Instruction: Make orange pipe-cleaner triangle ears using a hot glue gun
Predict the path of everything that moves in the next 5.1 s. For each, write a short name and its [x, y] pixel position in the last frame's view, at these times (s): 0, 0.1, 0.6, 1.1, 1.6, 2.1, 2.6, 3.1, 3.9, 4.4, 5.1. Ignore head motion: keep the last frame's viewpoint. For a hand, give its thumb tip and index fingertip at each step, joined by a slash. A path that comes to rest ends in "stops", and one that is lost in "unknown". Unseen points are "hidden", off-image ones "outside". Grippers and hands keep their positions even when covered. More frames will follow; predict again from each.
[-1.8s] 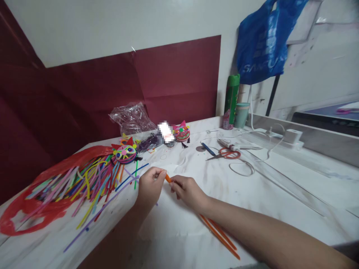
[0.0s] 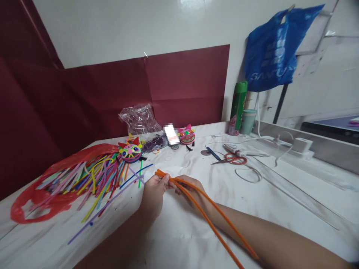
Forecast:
orange pipe cleaner: [202, 193] [200, 192] [201, 175] [203, 172] [189, 168] [187, 168] [185, 162] [184, 163] [199, 183] [196, 166] [189, 164]
orange pipe cleaner: [197, 206] [197, 202] [200, 176] [202, 173] [190, 169] [188, 168] [186, 163] [186, 163] [199, 185] [197, 167] [191, 164]
left hand: [169, 175]/[169, 180] [167, 175]/[167, 180] [169, 177]/[169, 185] [172, 183]/[171, 190] [174, 192]/[172, 201] [173, 194]/[177, 198] [178, 193]/[177, 200] [174, 183]/[174, 192] [168, 177]/[168, 182] [172, 182]/[171, 187] [176, 189]/[176, 195]
right hand: [175, 185]/[173, 185] [175, 187]/[173, 182] [176, 181]/[175, 182] [176, 180]/[176, 184] [175, 186]/[175, 191] [173, 190]/[175, 192] [176, 181]/[178, 184] [175, 182]/[175, 182] [176, 183]/[177, 177] [175, 179]/[176, 182] [176, 179]/[176, 184]

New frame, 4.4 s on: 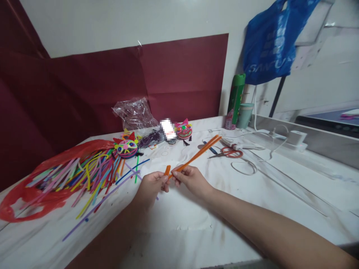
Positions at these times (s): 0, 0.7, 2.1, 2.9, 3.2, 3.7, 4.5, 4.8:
orange pipe cleaner: [192, 160] [186, 158] [199, 158] [197, 199] [200, 198] [192, 202] [198, 198] [193, 201]
orange pipe cleaner: [193, 161] [187, 158] [132, 165] stops
left hand: [168, 176]/[168, 181] [173, 184]/[172, 189] [116, 161]/[113, 159] [169, 177]/[171, 185] [169, 178]/[169, 189] [165, 176]/[166, 181] [172, 182]/[171, 183] [171, 180]/[170, 182]
right hand: [171, 173]/[172, 176] [172, 174]/[173, 178] [181, 160]/[181, 161] [170, 176]/[172, 178] [171, 177]/[172, 178] [175, 178]/[175, 179] [174, 174]/[176, 177] [173, 173]/[176, 176]

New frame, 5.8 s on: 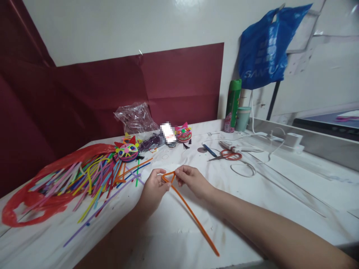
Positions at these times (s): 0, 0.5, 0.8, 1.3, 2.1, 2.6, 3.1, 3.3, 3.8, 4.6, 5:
right hand: [174, 170]/[177, 177] [169, 182]/[173, 182] [169, 186]/[173, 185] [169, 186]/[172, 187] [167, 188]/[173, 186] [170, 189]/[172, 187] [171, 187]/[173, 184] [169, 187]/[173, 185] [171, 183]/[175, 185] [174, 181]/[175, 184] [172, 181]/[175, 182]

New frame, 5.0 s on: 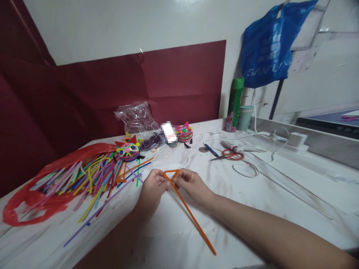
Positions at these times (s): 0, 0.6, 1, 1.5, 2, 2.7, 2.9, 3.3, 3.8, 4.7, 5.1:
orange pipe cleaner: [184, 203] [180, 205] [178, 204] [177, 201] [178, 197] [180, 202] [181, 204] [186, 203] [189, 194] [191, 197] [193, 197]
left hand: [169, 183]/[164, 176] [169, 185]/[164, 177] [169, 187]/[166, 177] [169, 183]/[164, 176] [171, 183]/[167, 178] [169, 181]/[165, 177] [170, 184]/[166, 178] [167, 178]/[167, 179] stops
right hand: [174, 182]/[176, 182] [175, 172]/[176, 175] [175, 177]/[174, 176] [176, 176]/[174, 170] [171, 177]/[173, 184] [170, 180]/[173, 185] [170, 180]/[172, 187] [173, 184]/[176, 186] [175, 178]/[176, 181] stops

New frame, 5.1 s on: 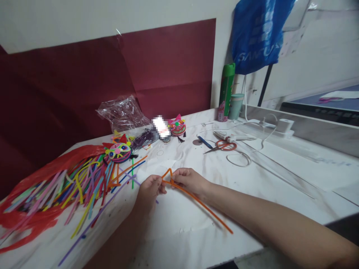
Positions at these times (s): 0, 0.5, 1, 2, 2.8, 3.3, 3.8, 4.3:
orange pipe cleaner: [191, 196] [192, 197] [191, 195] [190, 200] [189, 198] [190, 197] [185, 194] [185, 206]
left hand: [163, 178]/[162, 181] [169, 181]/[166, 186] [169, 184]/[166, 184] [167, 181]/[165, 184] [165, 181]/[163, 183] [172, 186]/[169, 185] [167, 182]/[165, 182] [168, 184]/[163, 178]
right hand: [171, 179]/[174, 180] [170, 178]/[173, 181] [171, 180]/[173, 181] [172, 180]/[174, 179] [170, 179]/[173, 179] [170, 177]/[173, 180] [169, 179]/[172, 182] [167, 184]/[170, 187]

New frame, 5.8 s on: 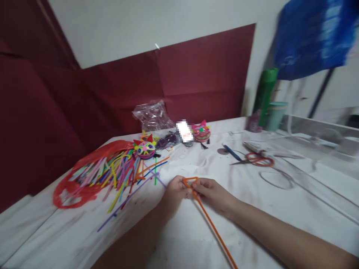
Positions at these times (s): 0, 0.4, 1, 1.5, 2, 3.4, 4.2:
orange pipe cleaner: [205, 211] [200, 212] [204, 214] [182, 211] [186, 210] [178, 212] [196, 192]
left hand: [192, 190]/[187, 184] [193, 195]/[188, 187] [191, 185]/[189, 187] [188, 183]/[188, 188] [191, 188]/[190, 191] [192, 183]/[188, 188] [197, 189]/[195, 193]
right hand: [191, 185]/[193, 192] [192, 184]/[193, 194] [191, 183]/[193, 190] [196, 179]/[197, 186] [197, 177]/[199, 180] [193, 183]/[193, 184] [202, 168]/[206, 176]

